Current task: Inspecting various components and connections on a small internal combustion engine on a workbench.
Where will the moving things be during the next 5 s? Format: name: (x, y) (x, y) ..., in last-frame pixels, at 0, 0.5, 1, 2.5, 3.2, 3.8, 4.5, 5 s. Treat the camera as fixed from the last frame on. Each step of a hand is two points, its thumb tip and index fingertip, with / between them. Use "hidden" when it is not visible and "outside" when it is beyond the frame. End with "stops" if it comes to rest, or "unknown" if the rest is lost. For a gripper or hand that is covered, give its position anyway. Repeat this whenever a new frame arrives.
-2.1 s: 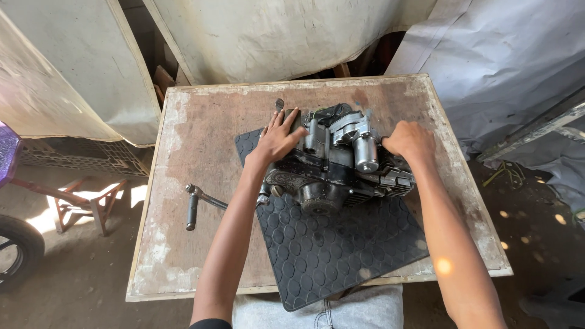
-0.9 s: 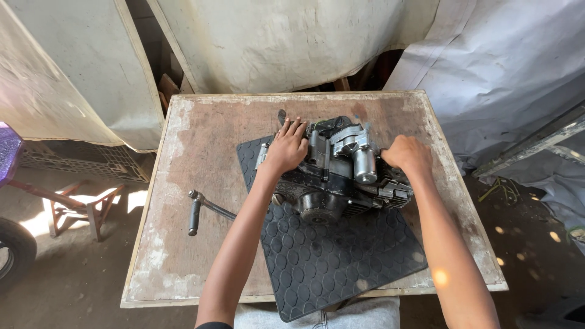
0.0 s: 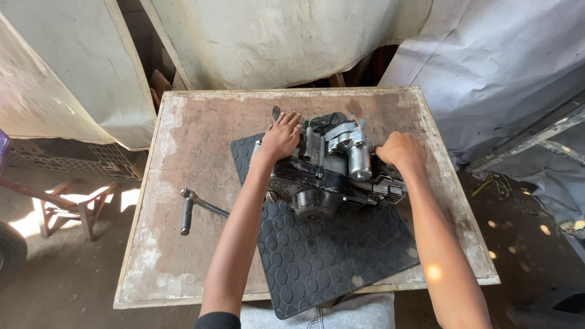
dark olive-green cloth: (287, 130) (287, 153) (287, 130) (287, 148) (286, 152) (288, 135) (292, 133) (291, 149)
left hand: (299, 128)/(300, 115) (311, 170)/(295, 134) (314, 132)/(293, 113) (309, 178)/(296, 133) (309, 179)/(294, 135) (316, 148)/(294, 119) (328, 145)/(301, 119) (318, 174)/(300, 133)

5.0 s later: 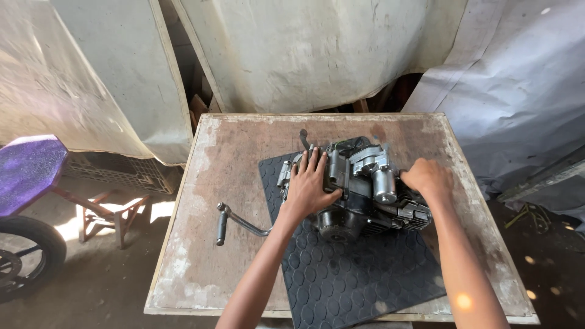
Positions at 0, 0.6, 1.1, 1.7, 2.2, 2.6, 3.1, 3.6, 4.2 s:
dark olive-green cloth: (314, 168) (316, 152) (311, 170) (317, 152) (311, 169) (311, 153) (312, 155) (310, 171) (311, 150)
left hand: (340, 193)/(323, 154) (344, 166)/(323, 139) (340, 191)/(319, 153) (345, 171)/(325, 140) (341, 192)/(324, 155) (323, 154)/(326, 140) (323, 157)/(323, 141) (321, 181)/(322, 156) (321, 147)/(318, 131)

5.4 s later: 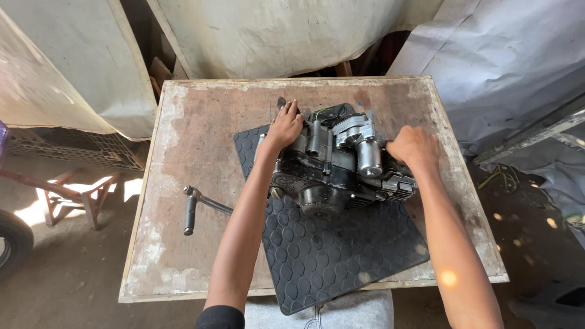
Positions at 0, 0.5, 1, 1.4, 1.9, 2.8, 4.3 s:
dark olive-green cloth: (291, 122) (289, 139) (287, 126) (291, 114) (295, 127) (294, 116) (297, 120)
left hand: (303, 115)/(296, 100) (305, 145)/(295, 121) (297, 116)/(281, 102) (299, 93)/(286, 88) (315, 120)/(300, 107) (333, 115)/(311, 83) (331, 99)/(303, 81)

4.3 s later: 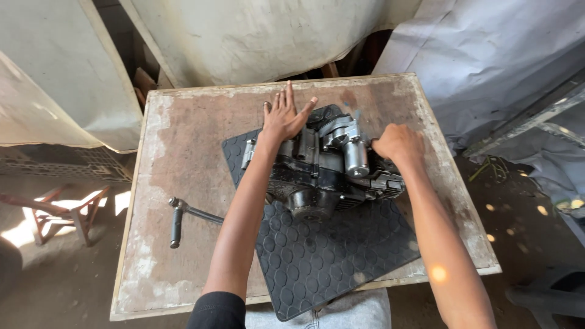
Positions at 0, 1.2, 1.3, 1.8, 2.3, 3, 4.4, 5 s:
dark olive-green cloth: (283, 123) (276, 126) (275, 126) (283, 126) (285, 145) (288, 120) (287, 125) (281, 127)
left hand: (316, 100)/(288, 84) (282, 122)/(276, 83) (300, 110)/(293, 74) (331, 122)/(308, 97) (330, 149)/(314, 115) (333, 107)/(313, 85) (337, 123)/(321, 102) (325, 129)/(297, 110)

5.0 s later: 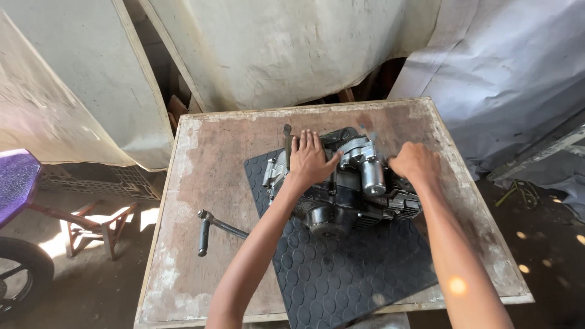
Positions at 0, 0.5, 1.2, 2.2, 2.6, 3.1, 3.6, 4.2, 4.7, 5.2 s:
dark olive-green cloth: (300, 149) (307, 164) (302, 151) (307, 149) (307, 158) (312, 142) (313, 146) (310, 141) (311, 149) (308, 153)
left hand: (341, 151)/(315, 133) (345, 185)/(316, 145) (338, 174)/(313, 139) (347, 174)/(333, 137) (345, 188)/(335, 149) (350, 150)/(333, 130) (348, 165)/(335, 137) (347, 158)/(332, 136) (348, 167)/(333, 143) (344, 174)/(333, 147)

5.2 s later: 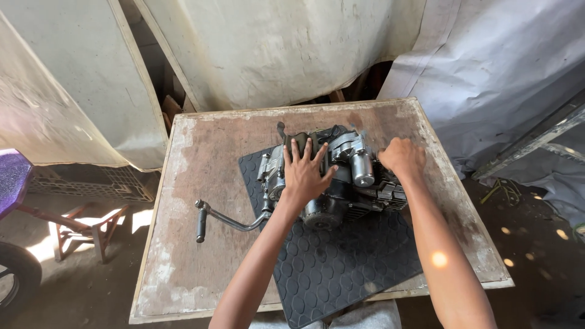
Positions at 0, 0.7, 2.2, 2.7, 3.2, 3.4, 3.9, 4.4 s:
left hand: (336, 168)/(325, 144) (338, 149)/(323, 131) (323, 173)/(306, 141) (331, 165)/(310, 137) (334, 165)/(310, 136) (331, 179)/(313, 145) (331, 163)/(317, 137) (324, 176)/(313, 144)

